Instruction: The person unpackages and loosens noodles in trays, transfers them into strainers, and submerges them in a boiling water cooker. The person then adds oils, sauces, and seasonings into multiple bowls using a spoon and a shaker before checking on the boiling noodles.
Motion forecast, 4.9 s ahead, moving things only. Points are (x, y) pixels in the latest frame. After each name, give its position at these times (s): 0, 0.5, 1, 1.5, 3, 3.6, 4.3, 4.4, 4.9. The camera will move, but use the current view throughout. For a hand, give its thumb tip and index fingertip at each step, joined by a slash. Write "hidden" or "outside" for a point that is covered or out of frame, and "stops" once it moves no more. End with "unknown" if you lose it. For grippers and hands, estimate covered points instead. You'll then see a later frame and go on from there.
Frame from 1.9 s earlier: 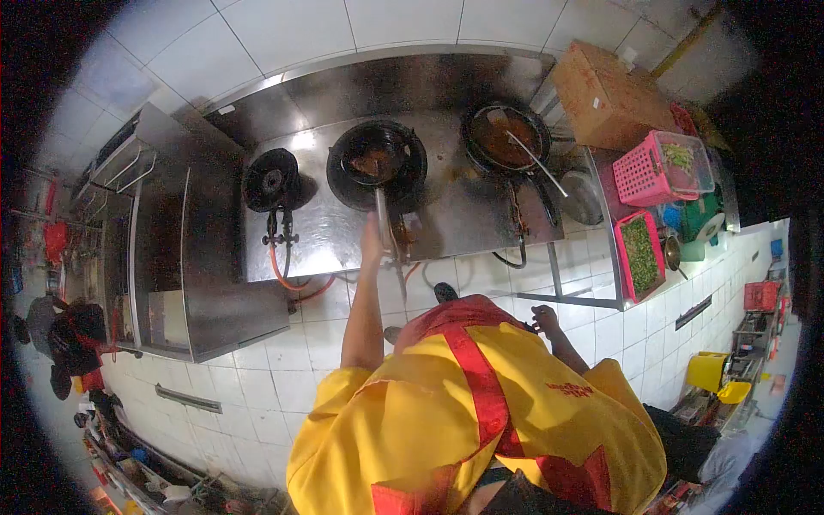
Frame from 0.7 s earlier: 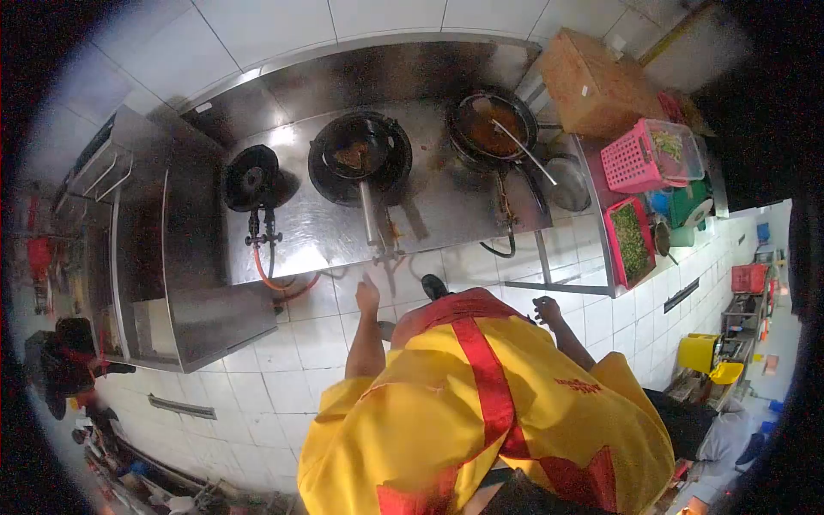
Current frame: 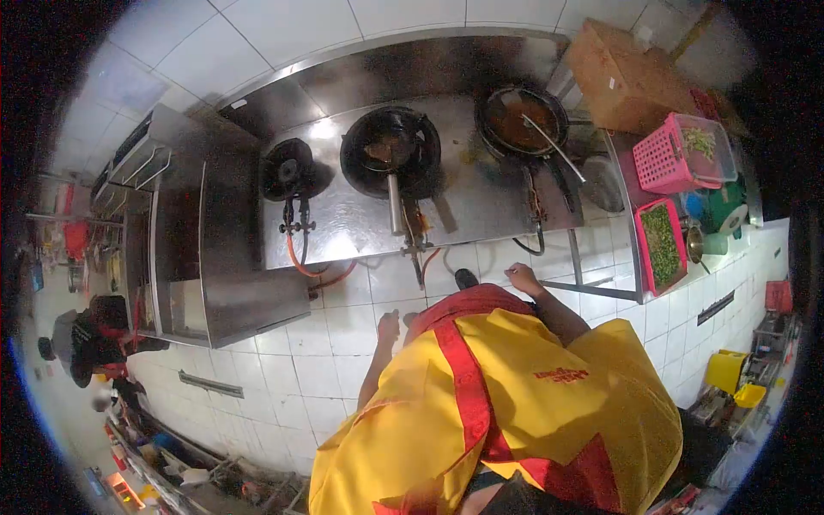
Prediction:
left hand: (397, 308)/(397, 314) (392, 296)/(392, 302) (414, 246)/(402, 253) (405, 247)/(402, 249) (386, 272)/(390, 271) (394, 246)/(399, 252) (395, 246)/(400, 253) (393, 248)/(398, 254) (436, 384)/(433, 380)
right hand: (503, 266)/(509, 266) (504, 280)/(509, 280) (516, 295)/(523, 295) (522, 299)/(529, 301) (453, 319)/(458, 316) (458, 319)/(463, 316) (460, 319)/(466, 315) (460, 319)/(466, 315) (448, 310)/(456, 307)

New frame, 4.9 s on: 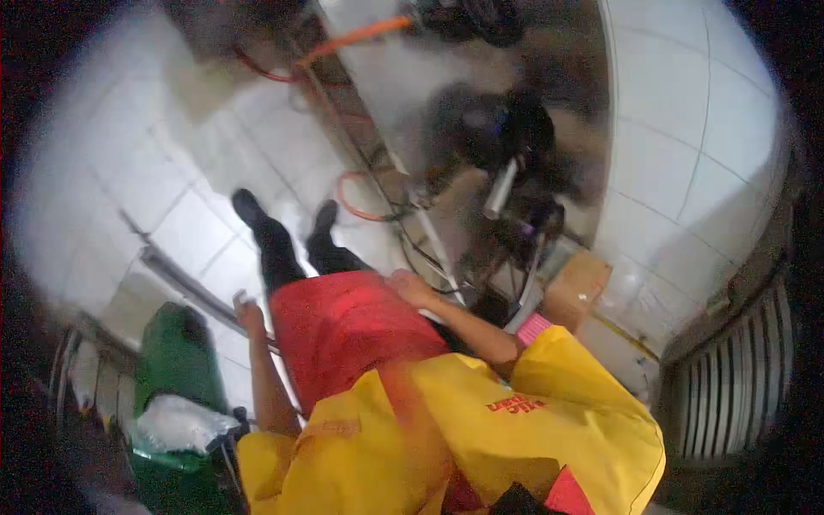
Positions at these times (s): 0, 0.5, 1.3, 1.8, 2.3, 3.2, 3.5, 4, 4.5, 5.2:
left hand: (246, 298)/(244, 289) (60, 261)/(43, 233) unknown
right hand: (387, 279)/(392, 281) (124, 173)/(140, 178) unknown

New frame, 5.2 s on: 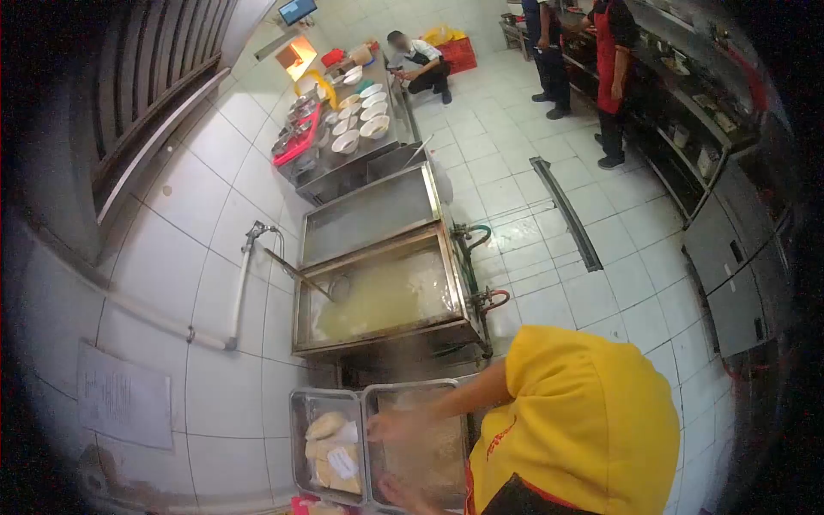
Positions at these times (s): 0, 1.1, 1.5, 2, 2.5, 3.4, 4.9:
large labeled bag of noodles: (335, 463) (335, 463) (329, 465) (340, 461) (340, 462) (348, 472) (352, 463)
left hand: (382, 475)/(383, 471) (378, 487)/(373, 489) (343, 475)/(334, 477) (317, 442)/(312, 438) (306, 456)/(313, 462) (367, 477)/(366, 478) (356, 480)/(324, 484)
right hand: (367, 431)/(367, 424) (410, 416)/(406, 412) (415, 414)/(418, 417) (415, 411)/(419, 413) (411, 419)/(415, 419) (316, 474)/(306, 463) (333, 467)/(322, 464)

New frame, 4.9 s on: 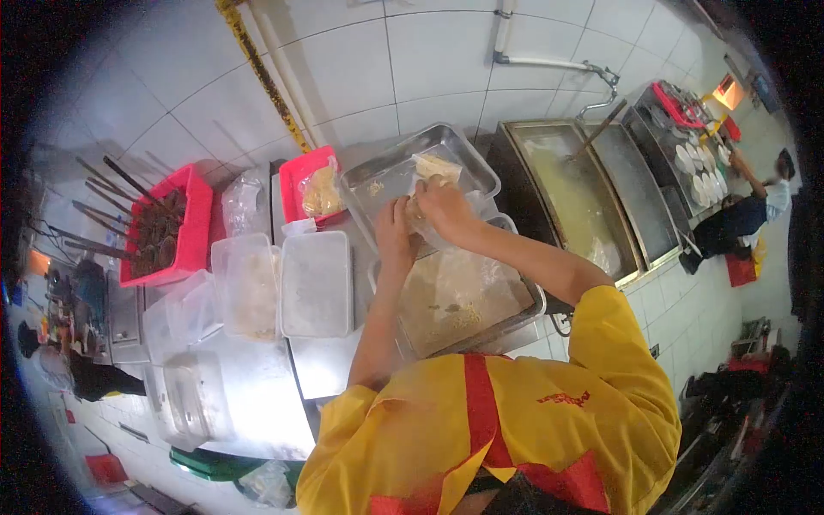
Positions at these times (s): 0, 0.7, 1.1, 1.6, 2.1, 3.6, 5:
large labeled bag of noodles: (425, 216) (426, 216) (426, 209) (409, 204) (406, 209) (399, 206) (399, 206)
portion of yellow noodles: hidden (413, 190) (433, 167) (540, 163) (485, 261) hidden hidden
left hand: (413, 227)/(404, 194) (417, 220)/(402, 193) (417, 214)/(403, 197) (378, 179)/(367, 169) (400, 180)/(385, 163) (457, 269)/(451, 249) (445, 282)/(434, 269)
right hand: (428, 200)/(428, 186) (427, 192)/(421, 175) (443, 165)/(446, 164) (568, 154)/(556, 138) (487, 250)/(496, 239) (470, 317)/(468, 301) (473, 307)/(476, 267)

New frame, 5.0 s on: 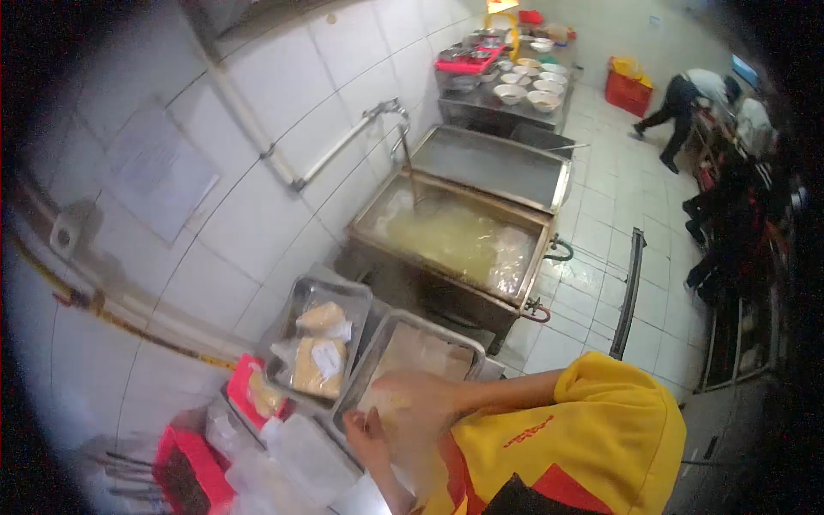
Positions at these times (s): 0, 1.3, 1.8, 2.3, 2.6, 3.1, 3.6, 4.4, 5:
portion of yellow noodles: hidden (378, 401) (376, 403) (380, 397) (391, 403) (376, 407) (378, 382) (381, 411) (380, 379)
left hand: (375, 406)/(361, 401) (348, 404)/(335, 399) (369, 413)/(343, 390) (397, 392)/(382, 377) (371, 414)/(367, 396) (335, 432)/(300, 414) (409, 386)/(390, 368) (363, 428)/(336, 400) (400, 404)/(386, 388)
right hand: (398, 414)/(378, 385) (391, 394)/(375, 376) (395, 399)/(385, 388) (350, 393)/(335, 381) (398, 380)/(389, 365) (408, 380)/(391, 374) (331, 391)/(313, 386) (399, 383)/(385, 375) (351, 387)/(326, 383)

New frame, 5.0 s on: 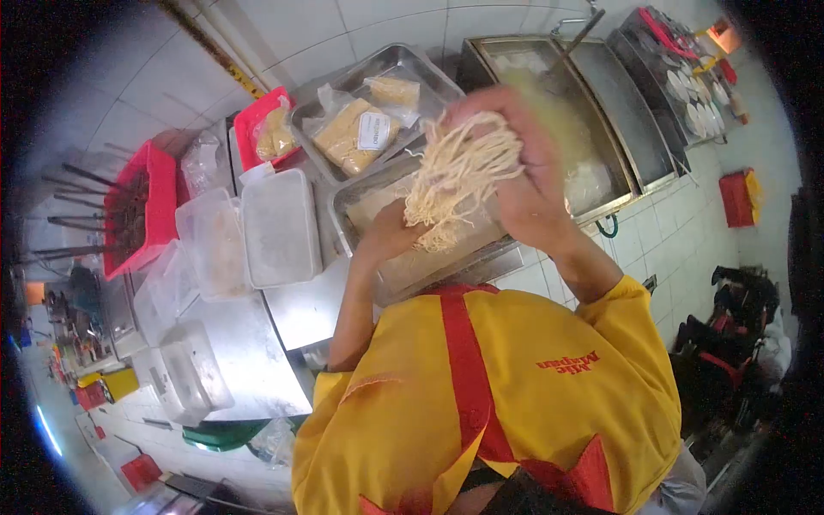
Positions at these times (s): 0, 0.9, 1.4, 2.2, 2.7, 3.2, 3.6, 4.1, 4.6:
portion of yellow noodles: (457, 178) (403, 223) (420, 227) (420, 224) (453, 182) (406, 235) (400, 235) (416, 223) (600, 238)
noodle strainer with wooden handle: hidden hidden hidden (202, 200) (402, 227) (393, 229) (395, 234) (412, 222) (598, 238)
left hand: (428, 223)/(424, 197) (194, 230)/(193, 228) (119, 165)/(115, 156) unknown
right hand: (479, 150)/(455, 120) (428, 237)/(420, 226) (431, 245)/(445, 197) (429, 239)/(410, 196) (448, 199)/(440, 162) (417, 234)/(409, 204) (446, 225)/(441, 207) (453, 215)/(452, 205) (597, 240)/(561, 214)

